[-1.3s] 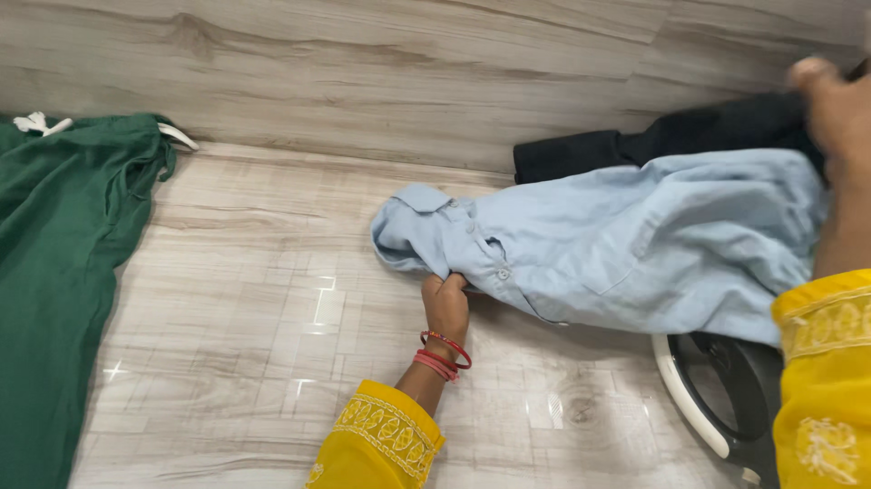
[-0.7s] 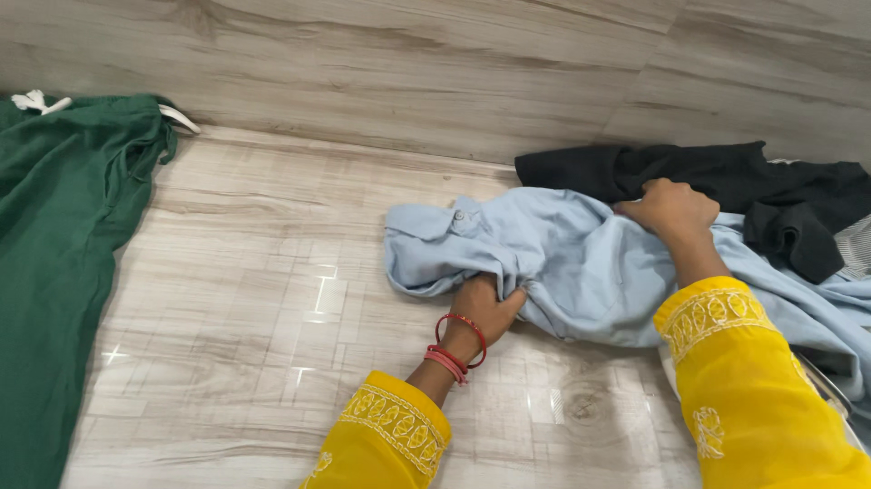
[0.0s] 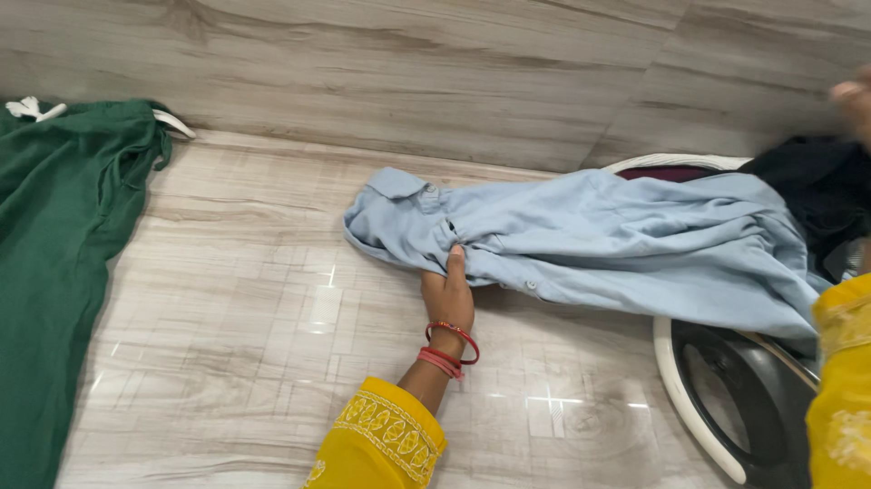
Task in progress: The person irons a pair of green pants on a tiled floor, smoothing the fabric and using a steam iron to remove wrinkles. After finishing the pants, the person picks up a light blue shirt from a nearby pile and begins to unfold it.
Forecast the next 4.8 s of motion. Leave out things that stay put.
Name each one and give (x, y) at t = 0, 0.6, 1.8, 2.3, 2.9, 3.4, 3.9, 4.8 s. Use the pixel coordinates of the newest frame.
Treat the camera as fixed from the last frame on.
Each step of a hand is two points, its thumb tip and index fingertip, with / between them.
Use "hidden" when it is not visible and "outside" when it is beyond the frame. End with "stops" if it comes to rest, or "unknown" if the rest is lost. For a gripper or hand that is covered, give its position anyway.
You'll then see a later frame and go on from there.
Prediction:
light blue shirt: (599, 247) (617, 249) (442, 189) (357, 288) (347, 305) (357, 312) (365, 264) (399, 259)
black garment: (817, 190) (815, 187) (788, 199) (713, 185) (742, 254) stops
left hand: (461, 249)/(451, 243) (599, 298)/(600, 243) outside (339, 174)/(324, 125) (320, 265)/(318, 265) (355, 219)/(354, 208) (420, 305)/(409, 266) (404, 305)/(410, 291)
right hand: (796, 114)/(825, 92) (684, 199)/(728, 195) (634, 127)/(637, 78) (536, 201)/(548, 180) (602, 180)/(607, 151) (421, 251)/(407, 240) (692, 188)/(683, 177) (606, 195)/(605, 173)

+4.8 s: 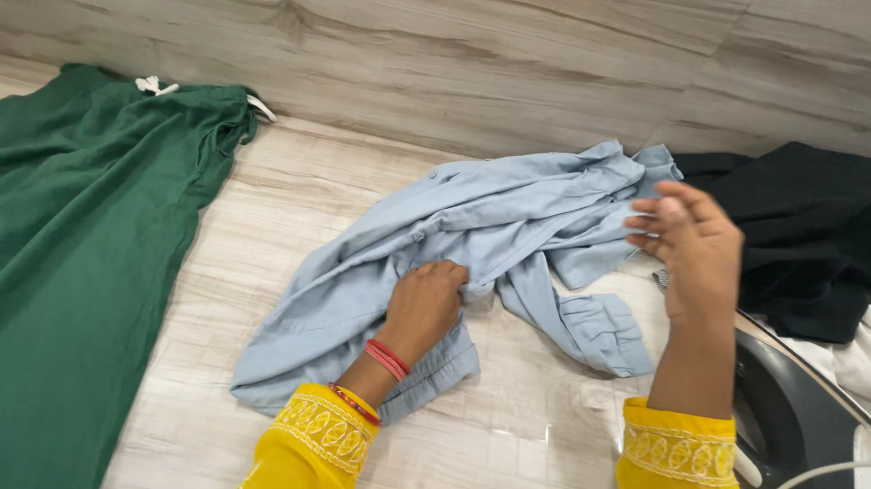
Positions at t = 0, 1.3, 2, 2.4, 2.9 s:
light blue shirt: (456, 251) (500, 301) (552, 263) (469, 278) (451, 273)
left hand: (456, 295)/(463, 282) (460, 369)/(461, 316) (462, 262)/(450, 233) (548, 331)/(549, 310) (422, 256)/(428, 240)
right hand: (666, 204)/(666, 184) (669, 194)/(656, 183) outside/(848, 221) (467, 434)/(440, 388) (504, 318)/(507, 255)

